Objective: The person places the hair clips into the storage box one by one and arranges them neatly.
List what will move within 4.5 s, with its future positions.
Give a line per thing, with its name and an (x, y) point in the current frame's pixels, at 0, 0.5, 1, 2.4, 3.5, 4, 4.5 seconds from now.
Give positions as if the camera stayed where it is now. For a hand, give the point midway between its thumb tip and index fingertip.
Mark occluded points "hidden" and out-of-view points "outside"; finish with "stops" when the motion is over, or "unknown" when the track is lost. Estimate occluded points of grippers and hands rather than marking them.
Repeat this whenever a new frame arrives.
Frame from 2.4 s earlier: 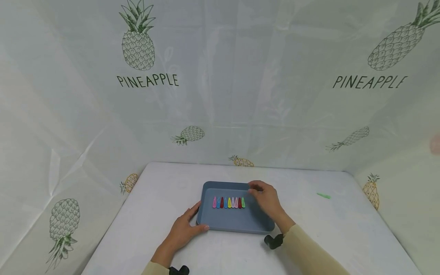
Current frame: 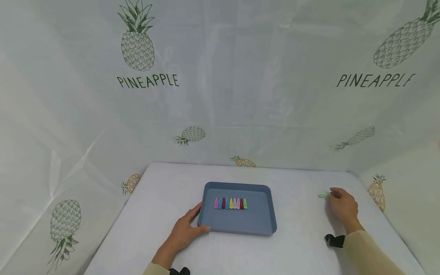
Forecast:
light green hair clip: (324, 196) (323, 195) (323, 193) (307, 191) (250, 202) stops
right hand: (339, 195) (334, 194) (330, 196) (312, 188) (252, 199) (251, 202) (251, 203)

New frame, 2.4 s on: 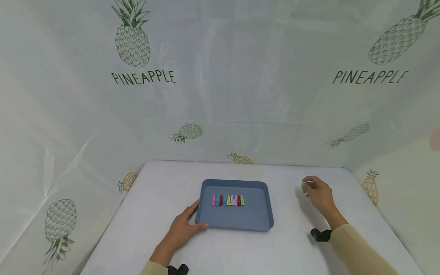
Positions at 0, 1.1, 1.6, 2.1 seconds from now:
light green hair clip: (303, 187) (248, 199) stops
right hand: (307, 184) (250, 196) (248, 199) (248, 200)

